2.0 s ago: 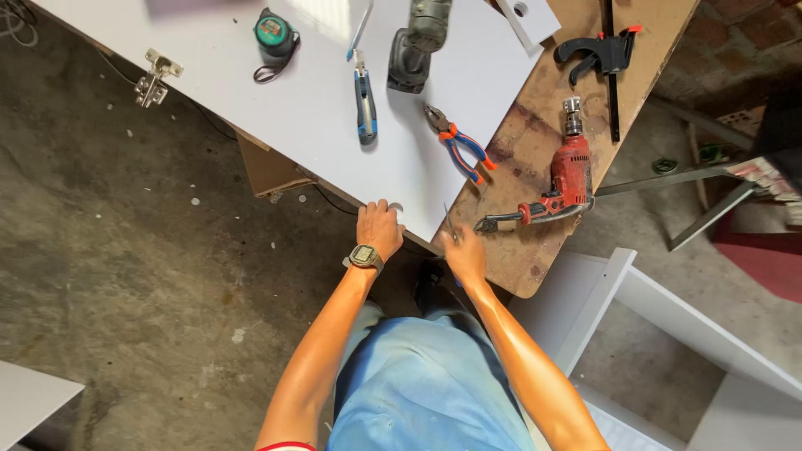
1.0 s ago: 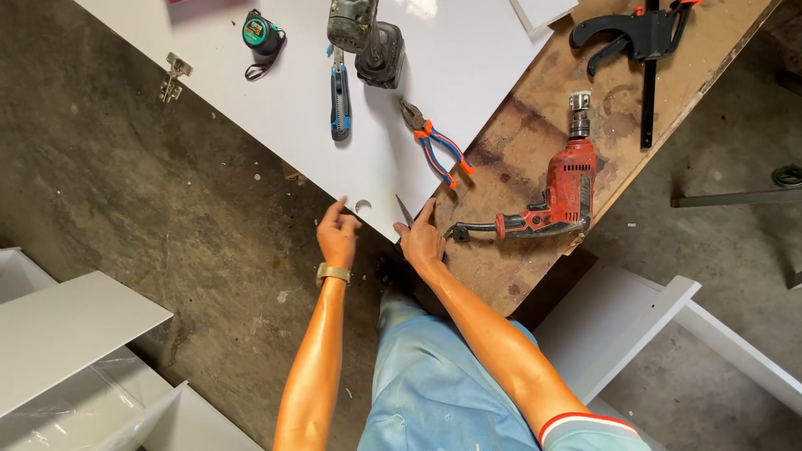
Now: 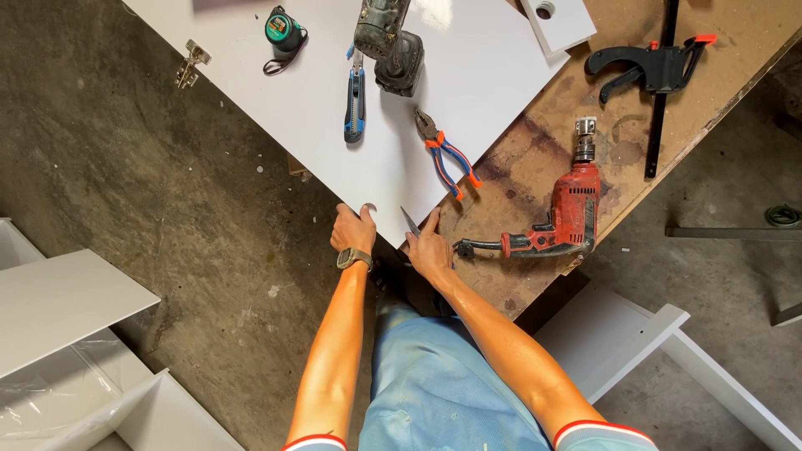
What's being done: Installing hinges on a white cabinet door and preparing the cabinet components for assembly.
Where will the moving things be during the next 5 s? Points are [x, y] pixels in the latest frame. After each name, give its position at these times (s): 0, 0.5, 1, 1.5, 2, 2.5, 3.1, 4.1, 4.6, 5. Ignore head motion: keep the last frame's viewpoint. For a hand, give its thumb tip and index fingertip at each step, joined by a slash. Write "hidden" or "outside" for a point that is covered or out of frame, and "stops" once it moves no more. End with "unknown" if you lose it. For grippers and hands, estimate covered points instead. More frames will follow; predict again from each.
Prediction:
blue-handled scissors: [412, 224] [414, 222] [424, 210] [415, 172] stops
orange and blue pliers: [444, 149] [444, 149] [444, 149] [444, 149] [422, 137] [445, 142] [390, 232] [349, 239] [332, 242] [335, 239]
small black plastic piece: hidden hidden hidden hidden hidden [294, 122] hidden [317, 214] [307, 217] [303, 215]
left hand: [365, 207]/[352, 215] [372, 214]/[375, 208] [386, 224]/[378, 214] [275, 57]/[277, 53] outside [291, 120]/[297, 128] [379, 218]/[385, 225] [306, 215]/[314, 212] [295, 216]/[305, 216] [298, 217]/[303, 212]
right hand: [408, 233]/[442, 207] [410, 231]/[443, 206] [417, 232]/[435, 202] [417, 191]/[423, 168] [424, 178]/[445, 175] [450, 179]/[453, 181] [375, 262]/[388, 245] [398, 265]/[357, 226] [396, 269]/[355, 231] [397, 264]/[353, 209]

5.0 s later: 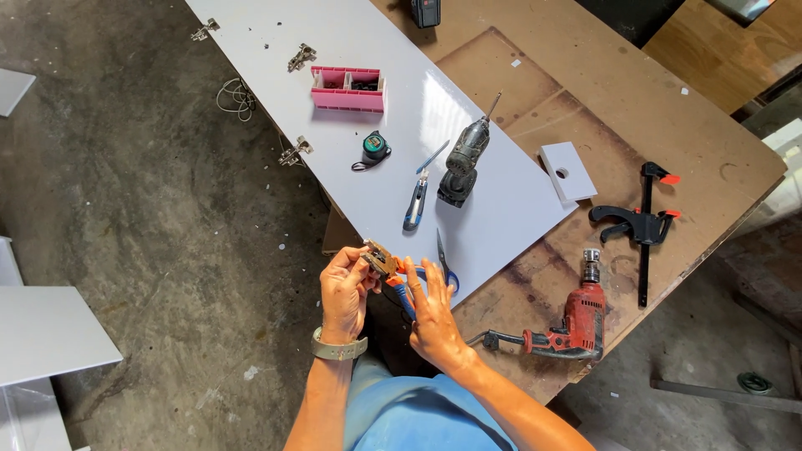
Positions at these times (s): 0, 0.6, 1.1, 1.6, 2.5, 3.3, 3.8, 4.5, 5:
orange and blue pliers: [396, 276] [391, 276] [390, 275] [391, 272] [381, 279] [346, 308] [371, 280] [370, 272] [375, 268]
small black plastic piece: [368, 256] [363, 259] hidden hidden hidden hidden [316, 268] [335, 251] [348, 253]
left hand: [365, 256]/[369, 253] [360, 256]/[366, 258] [370, 261]/[369, 251] [369, 253]/[368, 245] [359, 263]/[360, 259] [285, 267]/[331, 291] [311, 269]/[313, 253] [332, 258]/[324, 244] [351, 255]/[346, 245]
right hand: [428, 321]/[409, 260] [418, 314]/[401, 262] [412, 315]/[404, 271] [411, 315]/[399, 275] [386, 317]/[384, 280] [362, 346]/[354, 303] [382, 323]/[371, 302] [386, 326]/[368, 276] [402, 312]/[385, 256]

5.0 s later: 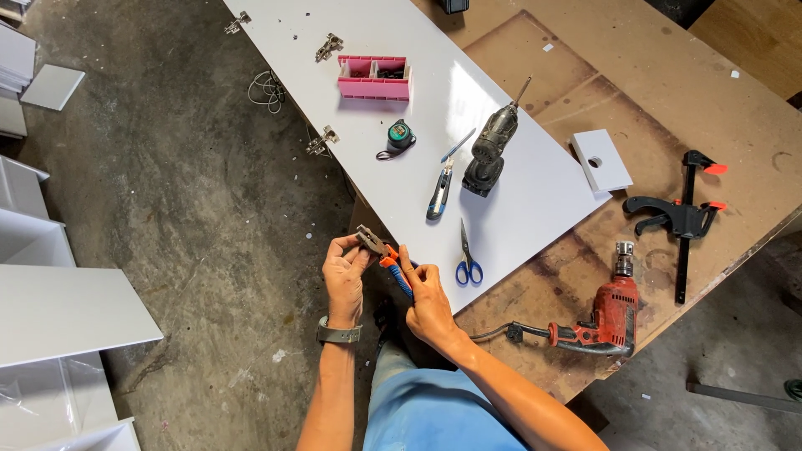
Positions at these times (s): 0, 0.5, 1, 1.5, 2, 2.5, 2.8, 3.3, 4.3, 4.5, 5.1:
orange and blue pliers: [390, 261] [388, 267] [379, 274] [375, 277] [381, 270] [384, 276] [379, 277] [390, 269] [379, 258] [369, 238] [357, 250]
left hand: [366, 247]/[361, 238] [364, 248]/[362, 239] [357, 258]/[356, 254] [352, 261]/[350, 256] [366, 253]/[360, 247] [331, 229]/[372, 249] [334, 228]/[371, 254] [364, 242]/[379, 242] [352, 231]/[368, 240] [328, 202]/[351, 208] [318, 202]/[349, 232]
right hand: [418, 304]/[400, 248] [410, 308]/[400, 254] [407, 328]/[387, 262] [396, 319]/[380, 275] [399, 309]/[392, 277] [411, 311]/[403, 273] [403, 321]/[393, 286] [409, 311]/[403, 276] [399, 300]/[392, 282] [388, 276]/[391, 258] [367, 297]/[375, 287]

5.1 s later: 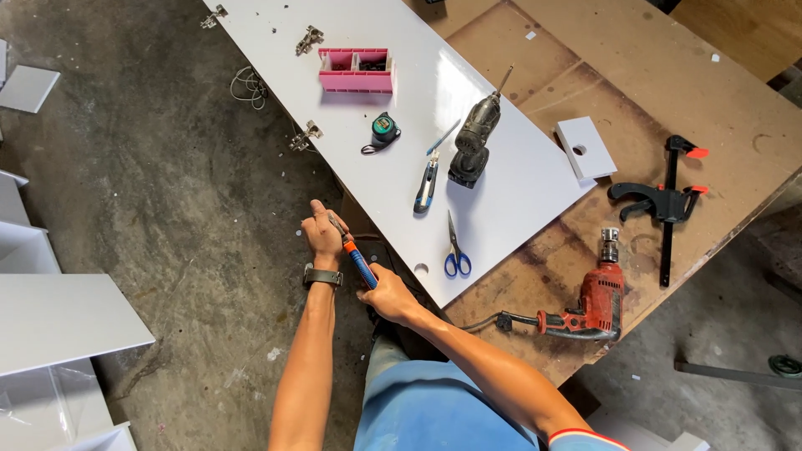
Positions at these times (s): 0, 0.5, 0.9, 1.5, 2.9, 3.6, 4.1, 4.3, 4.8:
orange and blue pliers: [351, 248] [372, 245] [368, 248] [368, 251] [409, 220] [383, 194] stops
blue and black utility knife: [426, 183] [426, 183] [426, 183] [426, 183] [426, 183] [403, 144] [367, 114] stops
small black plastic piece: hidden hidden [352, 236] hidden [353, 261] [382, 143] [384, 152] [380, 143] [380, 150]
left hand: [310, 200]/[342, 230] [345, 218]/[359, 229] [346, 225]/[350, 228] [350, 232]/[346, 226] [347, 259]/[351, 257] [379, 142]/[379, 141] [381, 150]/[379, 150] [378, 142]/[379, 142] [379, 150]/[379, 146]
right hand: [362, 295]/[371, 285] [390, 285]/[393, 264] [384, 295]/[386, 240] [388, 293]/[385, 273] [413, 255]/[435, 231] [412, 189]/[428, 194] [382, 164]/[388, 173] stops

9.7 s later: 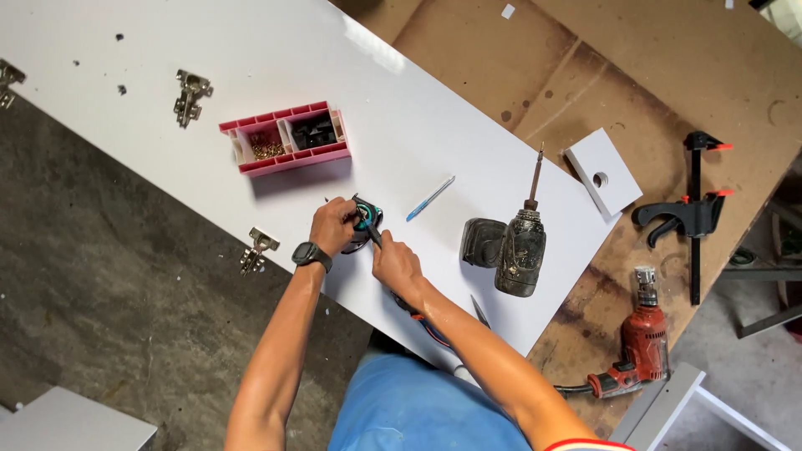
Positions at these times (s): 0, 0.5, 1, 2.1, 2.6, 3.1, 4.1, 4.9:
right hand: [375, 249]/[383, 246] [375, 230]/[380, 243] [376, 246]/[386, 247] [373, 248]/[384, 251] [382, 242]/[389, 251] [374, 252]/[385, 252] [374, 246]/[381, 253] [383, 256]/[391, 255]

